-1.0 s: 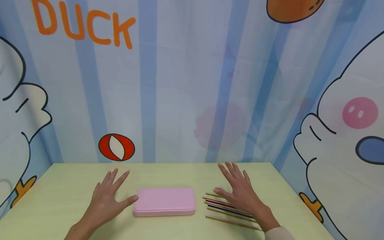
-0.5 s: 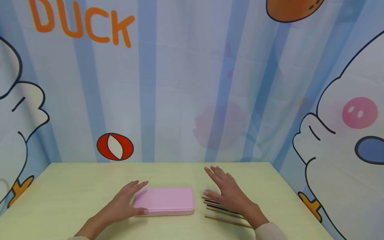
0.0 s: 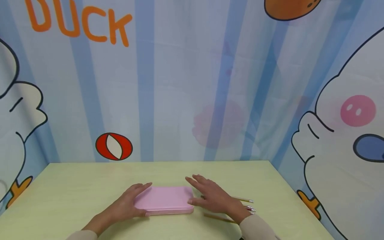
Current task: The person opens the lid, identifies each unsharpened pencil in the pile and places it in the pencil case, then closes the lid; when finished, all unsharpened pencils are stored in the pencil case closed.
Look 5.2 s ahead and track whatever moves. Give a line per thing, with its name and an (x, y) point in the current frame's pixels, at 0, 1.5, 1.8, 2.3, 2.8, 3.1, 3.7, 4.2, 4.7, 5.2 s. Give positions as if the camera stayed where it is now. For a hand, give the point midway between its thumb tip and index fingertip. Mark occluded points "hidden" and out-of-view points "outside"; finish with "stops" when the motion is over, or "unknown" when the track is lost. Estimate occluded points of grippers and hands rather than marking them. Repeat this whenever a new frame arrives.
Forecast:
right hand: (187, 184) (176, 196) stops

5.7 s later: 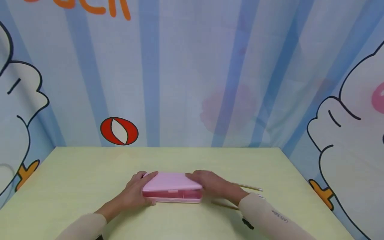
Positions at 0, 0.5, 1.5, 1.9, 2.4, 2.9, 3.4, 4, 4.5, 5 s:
pink pencil case: (172, 188) (172, 188) (172, 186) (171, 185) (172, 181) (173, 180) (173, 178) stops
left hand: (160, 183) (158, 181) (155, 178) (154, 177) (153, 176) (153, 176) (153, 176) (155, 180) stops
right hand: (185, 179) (184, 180) (191, 175) (192, 166) (193, 155) (191, 158) (191, 157) (189, 154) (192, 153) (207, 152)

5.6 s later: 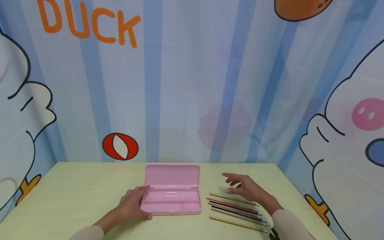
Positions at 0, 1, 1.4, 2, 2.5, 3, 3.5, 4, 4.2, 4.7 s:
yellow unsharpened pencil: (233, 199) (233, 199) (234, 199) (234, 197) (235, 195) (236, 194) (236, 194) (231, 184) (228, 183) (216, 182)
right hand: (221, 177) (232, 191) (232, 192) (231, 191) (230, 189) (231, 189) (231, 187) (225, 178) (223, 177) (212, 177)

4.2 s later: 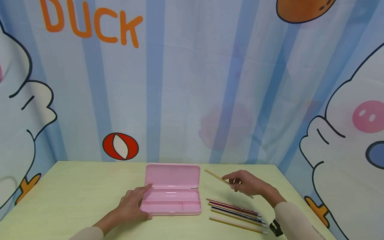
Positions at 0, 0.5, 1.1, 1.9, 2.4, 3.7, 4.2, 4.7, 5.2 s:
yellow unsharpened pencil: (229, 184) (216, 183) (196, 186) (176, 195) (172, 199) hidden hidden hidden hidden
right hand: (223, 178) (212, 177) (194, 181) (178, 189) (175, 191) (183, 185) (200, 183) (214, 188) (224, 194)

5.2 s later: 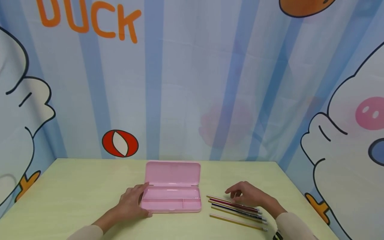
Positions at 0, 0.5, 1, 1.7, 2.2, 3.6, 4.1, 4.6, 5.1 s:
yellow unsharpened pencil: (232, 203) (232, 203) (233, 203) (233, 201) (234, 199) (231, 192) (220, 187) (200, 185) (185, 185)
right hand: (224, 191) (229, 194) (230, 194) (230, 195) (230, 192) (225, 185) (215, 181) (198, 179) (186, 180)

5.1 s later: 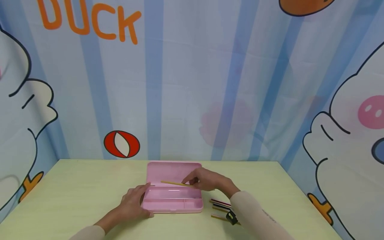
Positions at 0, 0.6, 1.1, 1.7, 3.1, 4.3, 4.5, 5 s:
yellow unsharpened pencil: (187, 185) (176, 191) (174, 196) stops
right hand: (188, 180) (178, 185) (174, 189) (175, 188) (213, 187) (229, 197) stops

